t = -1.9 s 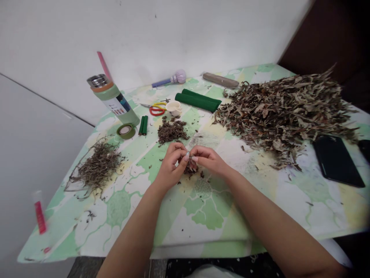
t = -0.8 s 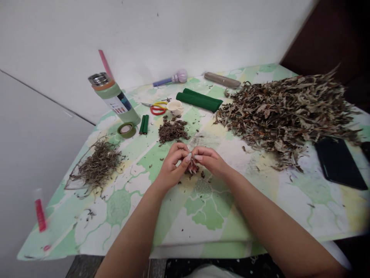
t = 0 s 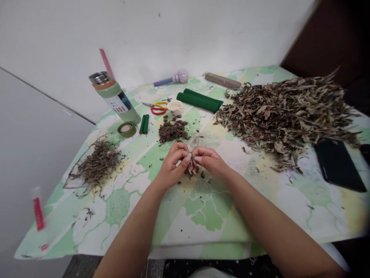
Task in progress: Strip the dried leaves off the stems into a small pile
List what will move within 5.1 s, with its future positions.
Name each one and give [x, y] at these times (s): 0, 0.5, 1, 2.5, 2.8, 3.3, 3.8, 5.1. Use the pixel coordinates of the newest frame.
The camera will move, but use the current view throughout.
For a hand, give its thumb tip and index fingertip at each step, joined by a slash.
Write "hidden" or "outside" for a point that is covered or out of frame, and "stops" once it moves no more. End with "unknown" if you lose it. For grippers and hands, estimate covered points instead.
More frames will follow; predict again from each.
thin dried stem with leaf bits: [191, 156] [191, 154] [186, 152] [190, 152] [189, 153] [190, 152] [187, 151] [173, 148]
left hand: [190, 158]/[191, 164] [189, 157]/[191, 166] [186, 155]/[185, 160] [190, 152]/[191, 159] [188, 154]/[189, 159] [189, 152]/[189, 158] [187, 151]/[187, 159] [172, 145]/[172, 149]
right hand: [194, 160]/[194, 163] [194, 156]/[193, 160] [197, 148]/[198, 150] [193, 144]/[195, 158] [189, 149]/[193, 161] stops

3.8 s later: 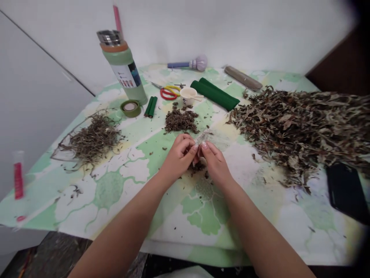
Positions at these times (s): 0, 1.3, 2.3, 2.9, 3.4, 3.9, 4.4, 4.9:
thin dried stem with leaf bits: [199, 145] [181, 139] [177, 135] [174, 130] hidden hidden hidden hidden
left hand: [198, 146]/[196, 154] [181, 135]/[180, 140] [178, 132]/[178, 134] [169, 126]/[172, 133] unknown

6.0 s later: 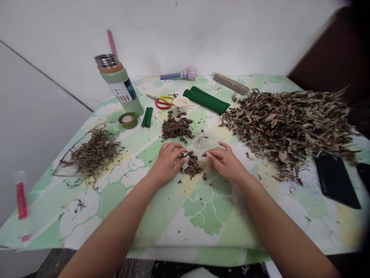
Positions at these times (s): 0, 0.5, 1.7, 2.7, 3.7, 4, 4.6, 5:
small dried leafy sprig: [205, 177] [205, 177] [202, 175] [199, 166] [197, 160] stops
left hand: [185, 159]/[187, 152] [193, 175]/[195, 160] [188, 166]/[196, 162] [195, 170]/[198, 167] [195, 163]/[197, 168] [196, 164]/[196, 172] [196, 164]/[195, 174] [194, 163]/[194, 174]
right hand: [208, 156]/[204, 162] [208, 165]/[207, 167] [207, 176]/[204, 177] [202, 165]/[201, 164] [204, 161]/[197, 159] [204, 163]/[195, 156] [203, 162]/[196, 159] [203, 161]/[198, 155]

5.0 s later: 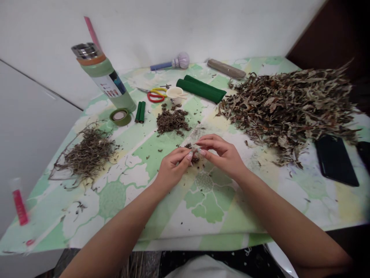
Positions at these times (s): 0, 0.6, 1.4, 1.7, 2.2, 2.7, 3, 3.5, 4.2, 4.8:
left hand: [192, 155]/[192, 167] [193, 156]/[197, 156] [192, 155]/[194, 165] [192, 154]/[193, 166] [191, 154]/[196, 158] [191, 154]/[191, 167] [192, 154]/[192, 167] [192, 155]/[196, 161] [195, 164]/[196, 168] [193, 164]/[194, 166]
right hand: [201, 153]/[195, 146] [199, 151]/[196, 150] [199, 153]/[190, 148] [199, 153]/[190, 150] [201, 150]/[192, 148] [198, 153]/[188, 152] [198, 154]/[189, 153] [200, 150]/[195, 150] [200, 156]/[192, 152] [206, 160]/[193, 162]

